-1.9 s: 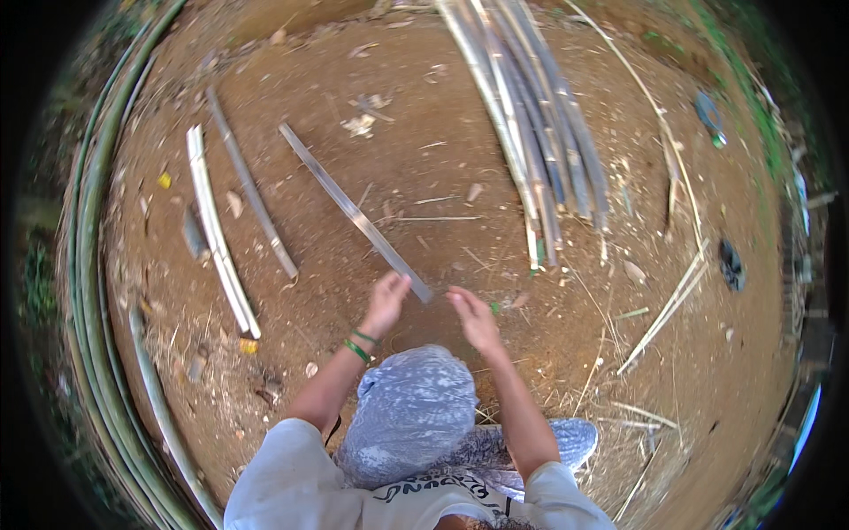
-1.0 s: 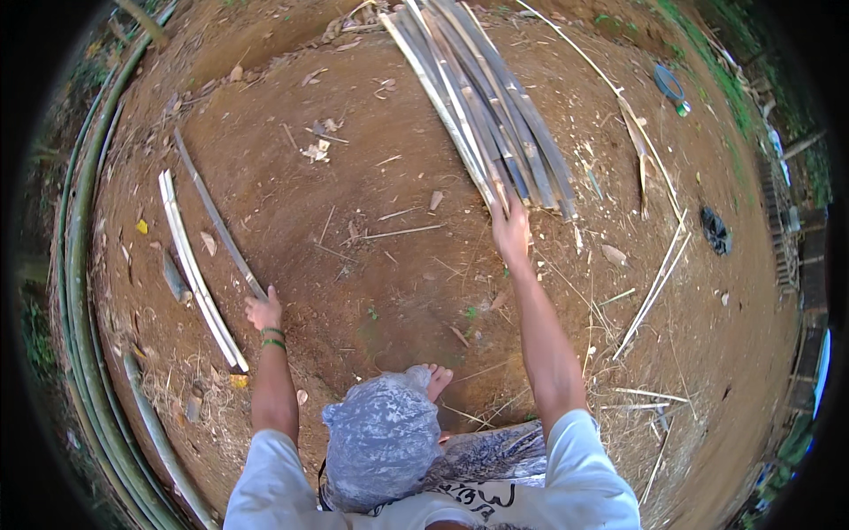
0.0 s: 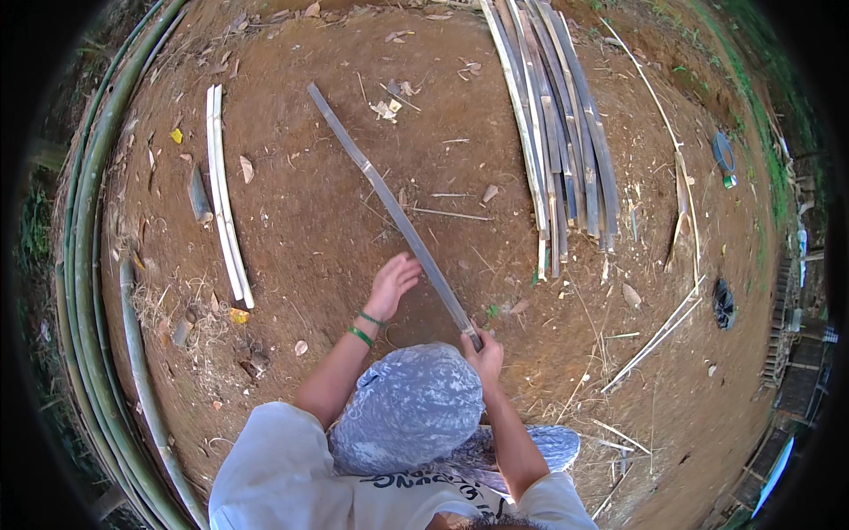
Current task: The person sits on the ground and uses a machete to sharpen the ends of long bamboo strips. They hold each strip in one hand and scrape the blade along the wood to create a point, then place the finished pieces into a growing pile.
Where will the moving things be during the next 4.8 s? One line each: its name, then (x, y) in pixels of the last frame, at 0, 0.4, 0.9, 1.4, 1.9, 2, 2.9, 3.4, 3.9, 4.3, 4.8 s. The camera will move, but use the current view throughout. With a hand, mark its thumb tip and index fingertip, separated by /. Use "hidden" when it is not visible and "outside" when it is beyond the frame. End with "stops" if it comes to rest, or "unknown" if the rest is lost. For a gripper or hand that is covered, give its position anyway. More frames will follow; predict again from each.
dark bamboo strip: (395, 212) (453, 190) (536, 168) (558, 124) (532, 114) hidden hidden hidden hidden hidden hidden
narrow green bamboo slat: (218, 195) (218, 195) (218, 195) (218, 195) (216, 182) (216, 179) (293, 188) (502, 200) (507, 216) (570, 268) (698, 514)
wide gray-green bamboo slat: (227, 197) (227, 197) (227, 197) (227, 197) (225, 181) (225, 178) (281, 199) (469, 190) (468, 210) (535, 248) (701, 458)
left hand: (401, 259)/(410, 256) (459, 236)/(464, 235) (527, 247)/(519, 233) (368, 273)/(358, 260) (255, 259)/(223, 260) (253, 261)/(227, 266) (325, 257)/(332, 249) (467, 295)/(473, 291) (458, 331)/(461, 325) (456, 328)/(465, 319) (656, 394)/(636, 394)
right hand: (464, 337)/(472, 332) (484, 357)/(491, 356) (494, 367)/(482, 372) (552, 229)/(561, 234) (539, 224)/(559, 210) (535, 237)/(554, 222) (458, 302)/(458, 293) (478, 313)/(487, 295) (475, 334)/(483, 324) (488, 365)/(507, 359) (586, 452)/(592, 453)

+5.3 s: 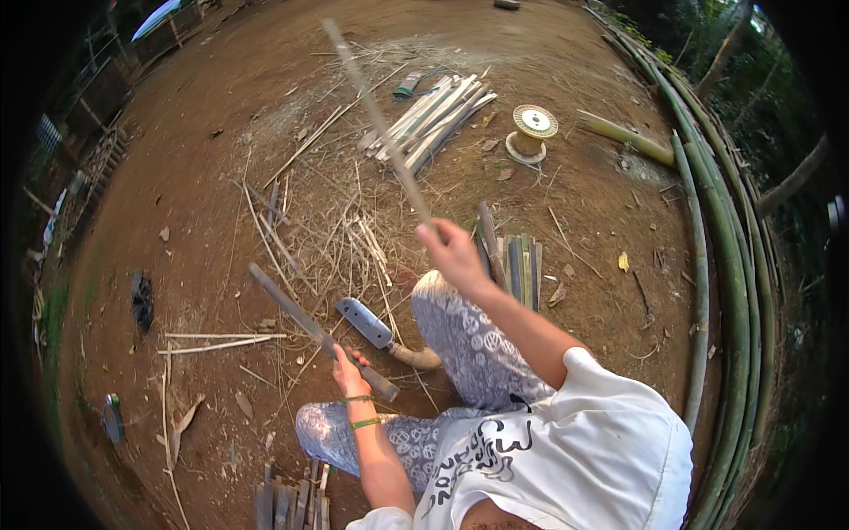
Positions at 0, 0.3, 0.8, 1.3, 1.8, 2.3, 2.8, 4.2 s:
narrow green bamboo slat: (383, 132) (482, 140) (480, 109) (464, 104) (464, 104) hidden hidden hidden
wide gray-green bamboo slat: (318, 333) (329, 334) (319, 344) (292, 299) (402, 122) (455, 118) (462, 114) (454, 135)
left hand: (334, 344)/(346, 348) (347, 362)/(357, 366) (347, 387)/(358, 393) (326, 349)/(335, 355) (374, 191)/(375, 211) (359, 321)/(356, 336) (384, 393)/(383, 403) (483, 302)/(462, 292)
right hand: (418, 231)/(419, 234) (465, 194)/(475, 197) (451, 154)/(459, 160) (379, 199)/(374, 211) (410, 212)/(405, 215) (424, 191)/(434, 190) (433, 147)/(445, 148) (523, 290)/(559, 289)

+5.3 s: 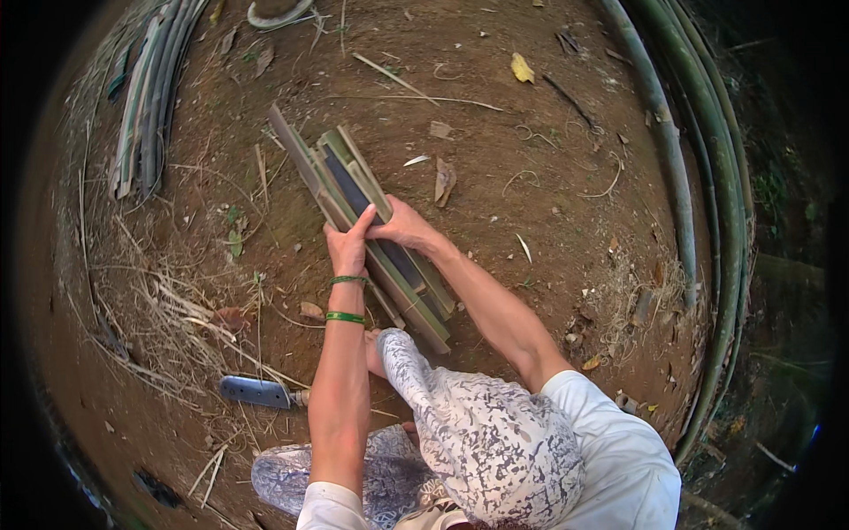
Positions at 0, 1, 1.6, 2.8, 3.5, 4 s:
bundle of short bamboo slats: (374, 236) (388, 128) (338, 131) outside (468, 512) (489, 519)
left hand: (371, 208)/(350, 207) (398, 217)/(315, 120) (349, 229)/(265, 146) outside (474, 523)/(459, 516) outside/(496, 526)
right hand: (362, 234)/(371, 202) (349, 205)/(357, 140) (326, 234)/(318, 169) outside (473, 514)/(452, 523) outside

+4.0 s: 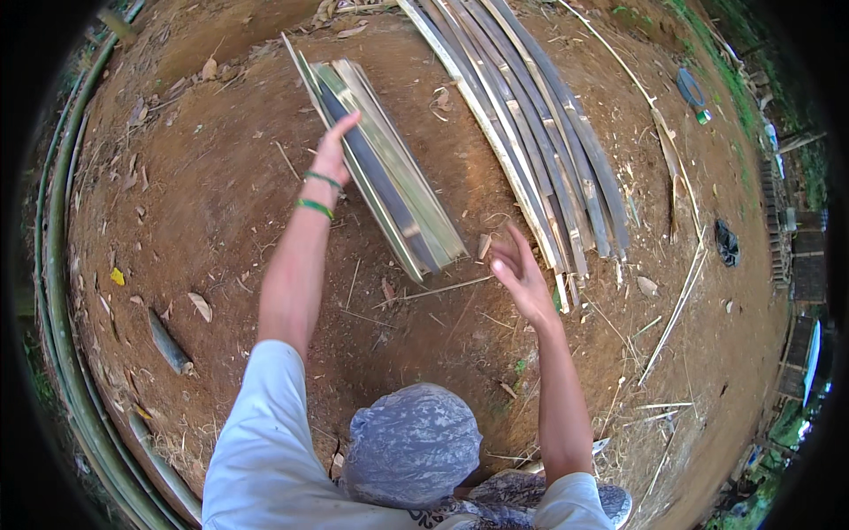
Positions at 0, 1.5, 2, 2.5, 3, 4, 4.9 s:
left hand: (362, 112)/(367, 121) (568, 364)/(586, 352) (643, 455)/(653, 442) (643, 486)/(657, 473) (604, 514)/(615, 512) (600, 529)/(617, 516) outside
right hand: (488, 266)/(511, 228) (547, 502)/(555, 501) (549, 501)/(545, 509) (565, 521)/(555, 513) (575, 527)/(563, 525) outside outside

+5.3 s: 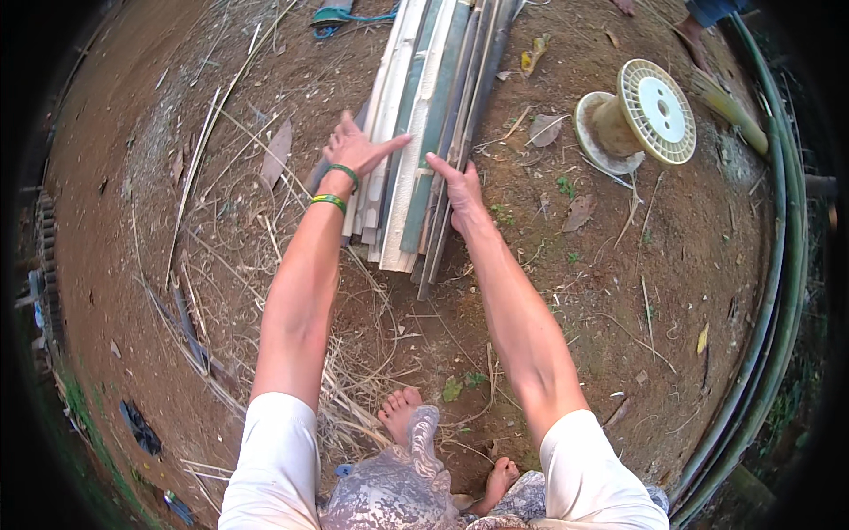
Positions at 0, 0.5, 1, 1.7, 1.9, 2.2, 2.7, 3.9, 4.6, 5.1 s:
large bundle of pale and green bamboo slats: (422, 126) (432, 130) (459, 151) (453, 172) (444, 216) (443, 208) (439, 206) (470, 152) hidden hidden
left hand: (409, 141)/(351, 124) (424, 143)/(398, 131) (457, 181)/(399, 156) (447, 204)/(417, 161) (427, 298)/(399, 229) (399, 245)/(356, 204) (432, 163)/(390, 139) (463, 172)/(446, 109) unknown
right hand: (430, 157)/(450, 156) (431, 159)/(439, 151) (464, 193)/(459, 185) (435, 231)/(448, 210) (402, 321)/(426, 282) (443, 282)/(461, 280) (460, 180)/(502, 187) (458, 189)/(479, 154) unknown

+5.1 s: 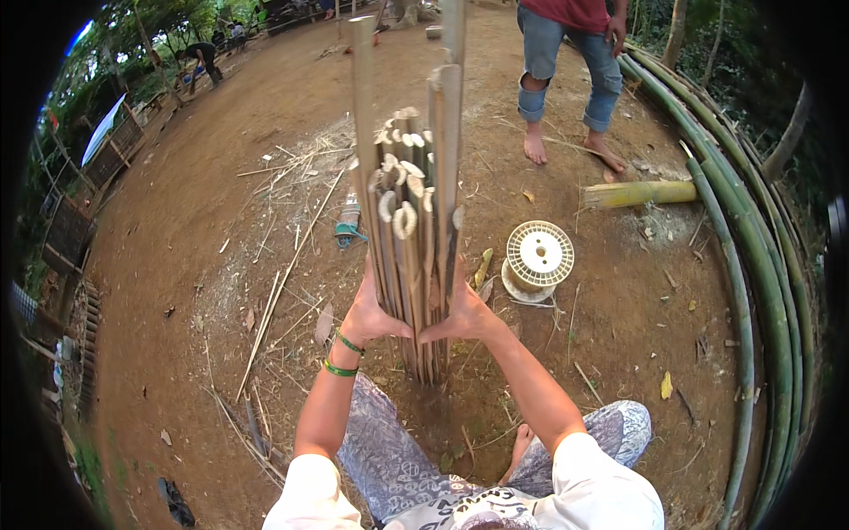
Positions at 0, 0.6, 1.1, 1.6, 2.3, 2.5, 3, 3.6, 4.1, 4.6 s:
large bundle of pale and green bamboo slats: (414, 245) (302, 293) (330, 252) (325, 254) (281, 310) (272, 360) (285, 393) (283, 398) (260, 401) (250, 406)
thin brown bamboo slat: hidden (448, 246) (448, 246) (448, 246) (448, 246) (448, 246) (448, 246) (458, 235) (368, 244) (284, 487)
left hand: (414, 337)/(399, 244) (376, 382)/(362, 323) (367, 338)/(342, 275) (374, 347)/(347, 289) (311, 339)/(314, 322) (288, 324)/(308, 315) (237, 339)/(279, 369) (238, 339)/(280, 368) (246, 337)/(285, 349) (252, 330)/(287, 348)
right hand: (417, 344)/(447, 239) (380, 375)/(388, 283) (369, 354)/(378, 238) (366, 353)/(373, 265) (336, 373)/(358, 289) (311, 409)/(324, 329) (362, 324)/(367, 311) (453, 292)/(463, 297) (425, 314)/(427, 306) (373, 383)/(384, 389)

